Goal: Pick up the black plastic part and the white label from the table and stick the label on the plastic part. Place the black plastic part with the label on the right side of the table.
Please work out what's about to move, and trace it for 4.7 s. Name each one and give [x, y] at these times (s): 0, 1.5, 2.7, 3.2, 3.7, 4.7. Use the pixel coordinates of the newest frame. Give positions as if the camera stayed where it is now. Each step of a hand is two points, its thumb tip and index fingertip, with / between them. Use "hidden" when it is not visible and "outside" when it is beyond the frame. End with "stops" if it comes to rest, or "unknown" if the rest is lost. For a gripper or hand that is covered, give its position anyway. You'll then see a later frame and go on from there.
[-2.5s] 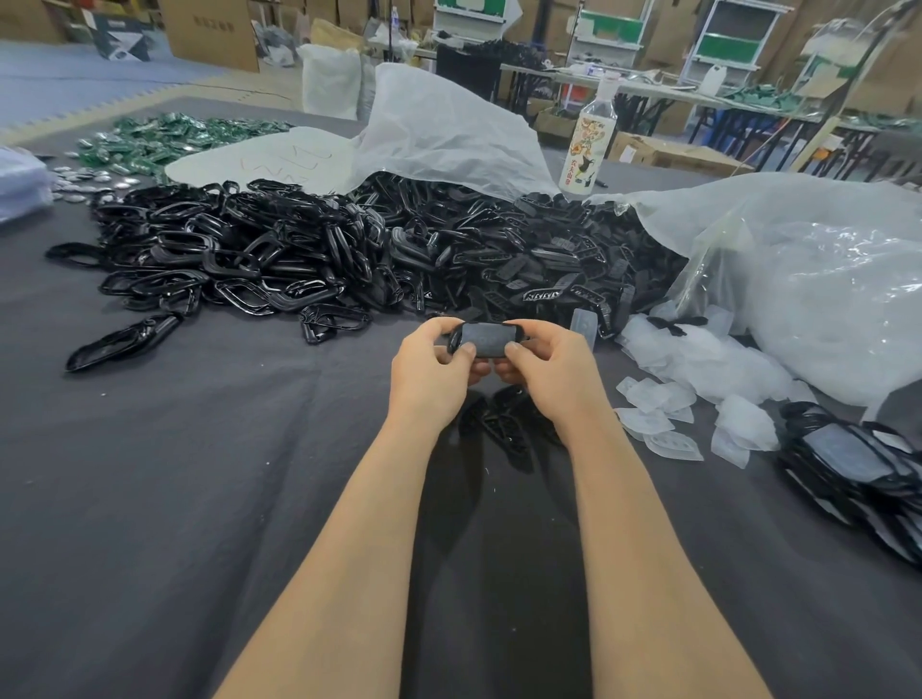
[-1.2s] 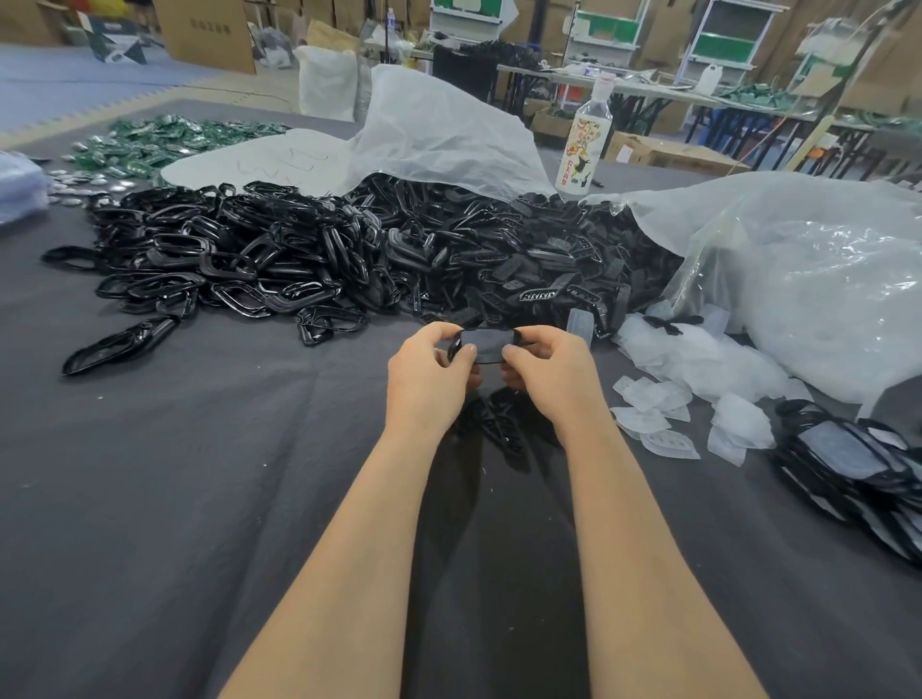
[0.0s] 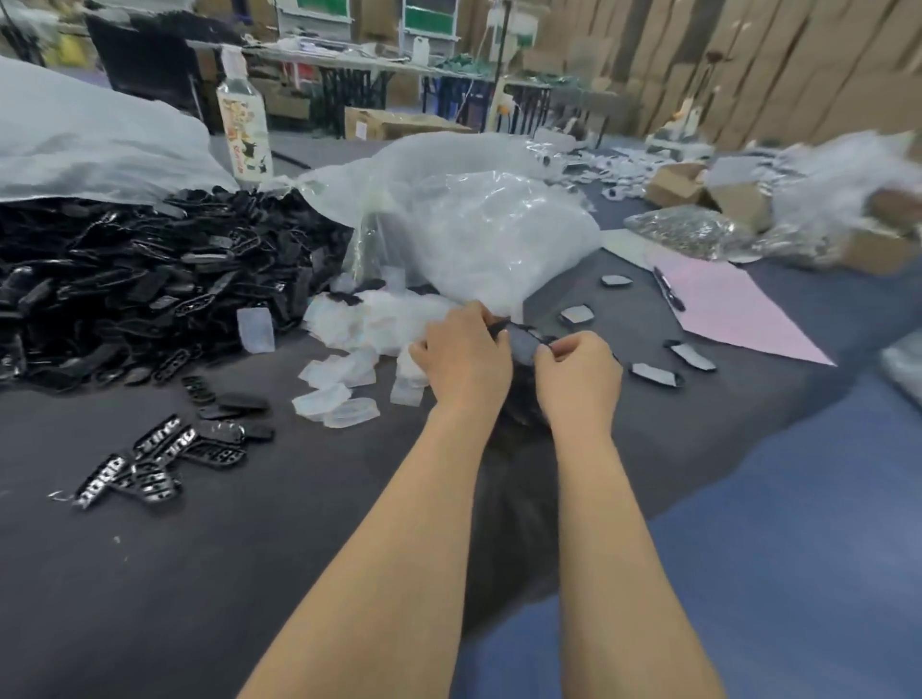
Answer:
black plastic part with label: [521, 343] [459, 365] stops
black plastic frame: hidden outside [32, 378] [59, 375] [77, 383] [50, 392]
left hand: [496, 323]/[485, 316] outside [53, 377]/[93, 365] [78, 378]/[85, 370] [90, 386]/[88, 384] [54, 380]/[44, 372]
right hand: [549, 345]/[549, 346] [77, 391]/[65, 366] [64, 358]/[78, 370] [115, 351]/[120, 340] [119, 360]/[114, 358] [215, 361]/[255, 344]

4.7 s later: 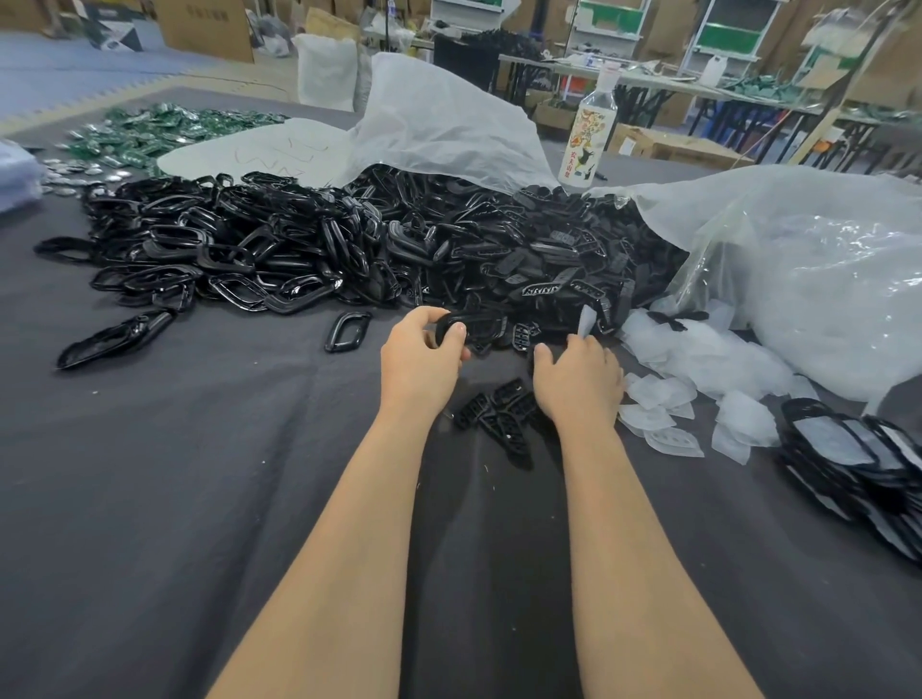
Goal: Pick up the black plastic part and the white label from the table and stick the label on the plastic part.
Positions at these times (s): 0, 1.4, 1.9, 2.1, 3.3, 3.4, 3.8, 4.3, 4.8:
black plastic frame: [467, 330] [476, 321] [493, 318] [496, 319] [494, 322] [491, 324] [490, 328] stops
translucent white label: [586, 321] [490, 315] [503, 318] [505, 319] [498, 321] [495, 323] [498, 328] [496, 323] [488, 323]
left hand: [458, 320]/[459, 312] [464, 323]/[467, 303] [485, 323]/[487, 305] [489, 326]/[491, 309] [493, 327]/[491, 317] [487, 329]/[486, 317] [494, 339]/[493, 324] [486, 333]/[483, 317] [486, 328]/[492, 317]
right hand: [548, 341]/[572, 336] [508, 310]/[509, 306] [520, 308]/[521, 305] [522, 308]/[536, 306] [517, 313]/[511, 310] [519, 313]/[504, 314] [514, 313]/[504, 321] [521, 310]/[500, 319] [505, 323]/[494, 322]

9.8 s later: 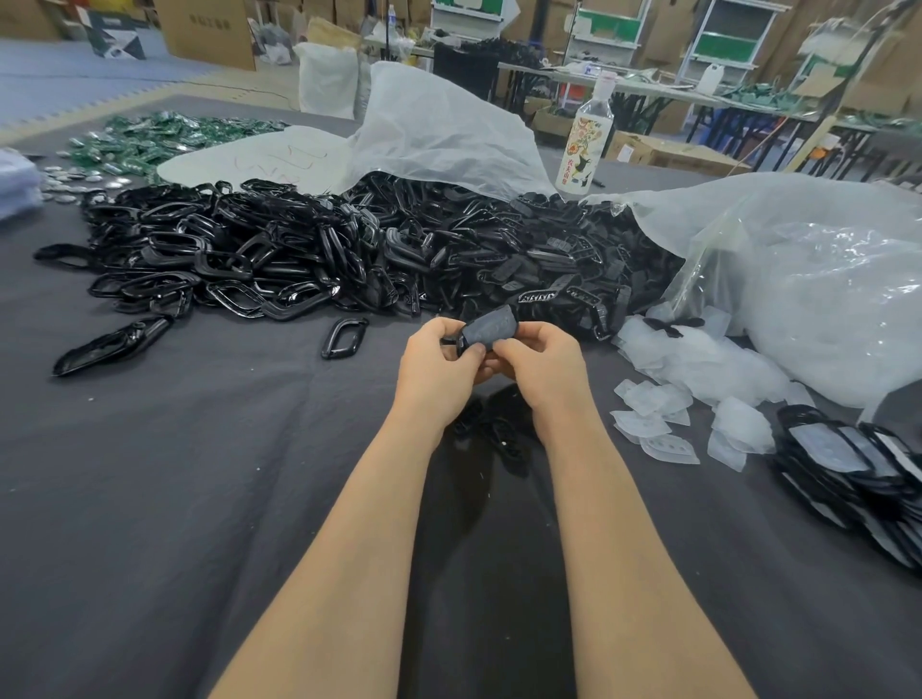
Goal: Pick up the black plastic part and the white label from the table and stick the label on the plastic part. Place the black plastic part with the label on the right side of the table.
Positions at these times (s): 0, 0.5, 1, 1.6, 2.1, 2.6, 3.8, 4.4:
black plastic frame: [483, 330] [487, 337] [484, 343] [485, 342] [700, 344] outside [797, 437] [797, 437]
translucent white label: [488, 327] [490, 335] [487, 341] [488, 342] [710, 346] outside [797, 437] [797, 437]
black plastic frame: [344, 339] [344, 339] [344, 339] [344, 339] [344, 339] hidden hidden [405, 323]
left hand: [477, 346]/[478, 330] [482, 353]/[490, 336] [465, 339]/[471, 334] [466, 342]/[469, 324] [676, 320]/[668, 327] [894, 417]/[886, 400] [301, 330]/[313, 315] [394, 302]/[386, 312]
right hand: [498, 346]/[495, 331] [510, 330]/[503, 325] [509, 329]/[512, 322] [512, 336]/[511, 331] [726, 346]/[735, 345] outside [352, 348]/[344, 334] [420, 336]/[417, 319]

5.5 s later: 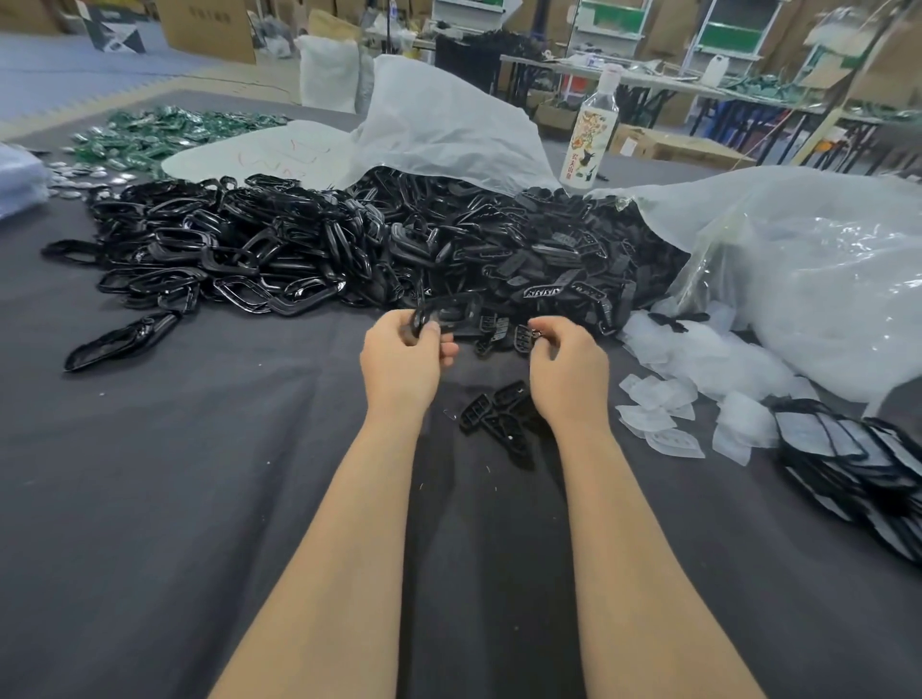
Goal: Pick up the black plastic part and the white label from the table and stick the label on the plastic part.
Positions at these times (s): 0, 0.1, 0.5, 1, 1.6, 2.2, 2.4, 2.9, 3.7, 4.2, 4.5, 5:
black plastic frame: [447, 314] [443, 314] [447, 314] [449, 315] [461, 320] [490, 327] [491, 321] [498, 321] [476, 331] stops
small black plastic insert: hidden hidden [534, 341] [517, 328] [496, 324] [495, 326] [496, 319] [502, 321] [482, 331] stops
translucent white label: hidden hidden hidden hidden hidden hidden hidden hidden hidden [586, 369] [584, 370] [544, 313]
left hand: [425, 321]/[430, 312] [416, 323]/[413, 310] [417, 320]/[418, 316] [418, 319]/[418, 313] [433, 317]/[436, 310] [479, 328]/[481, 321] [473, 324]/[475, 319] [480, 322]/[481, 315] [461, 329]/[462, 325] stops
right hand: [545, 339]/[530, 318] [526, 356]/[506, 338] [539, 344]/[542, 332] [519, 335]/[510, 321] [515, 330]/[511, 324] [509, 322]/[514, 316] [549, 308]/[538, 312] [519, 321]/[518, 313] [602, 372]/[626, 366] [591, 369]/[597, 351] [592, 365]/[613, 357] [561, 307]/[563, 307]

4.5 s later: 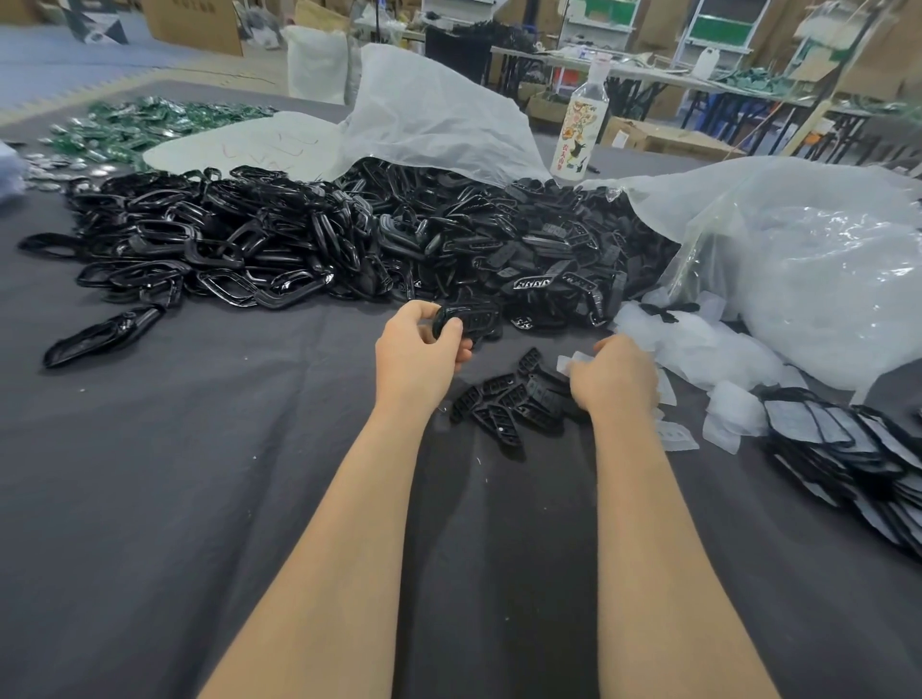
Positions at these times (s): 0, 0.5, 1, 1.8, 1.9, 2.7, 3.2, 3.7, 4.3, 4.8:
black plastic frame: [465, 321] [466, 321] [460, 311] [474, 299] [455, 292] [454, 309] [459, 312] [489, 320] [476, 313] [474, 318]
small black plastic insert: [471, 321] [472, 321] [466, 309] [478, 297] [459, 290] [460, 308] [465, 310] [492, 320] [481, 313] [479, 318]
translucent white label: [575, 362] [534, 304] [525, 319] [496, 323] [500, 319] [559, 286] [551, 296] [555, 294] [560, 292] [524, 316]
translucent white label: hidden [525, 315] [517, 330] [477, 339] [475, 352] stops
left hand: [450, 318]/[447, 310] [454, 316]/[452, 311] [442, 311]/[442, 306] [464, 309]/[469, 318] [443, 298]/[446, 308] [441, 313]/[446, 307] [444, 316]/[449, 310] [472, 320]/[472, 305] [452, 320]/[452, 306] [452, 323]/[454, 309]
right hand: [583, 357]/[604, 349] [551, 298]/[553, 298] [550, 316]/[545, 317] [507, 322]/[506, 316] [516, 321]/[516, 310] [534, 308]/[542, 300] [555, 307]/[554, 292] [510, 315]/[512, 308] [540, 305]/[547, 283] [538, 304]/[531, 302]

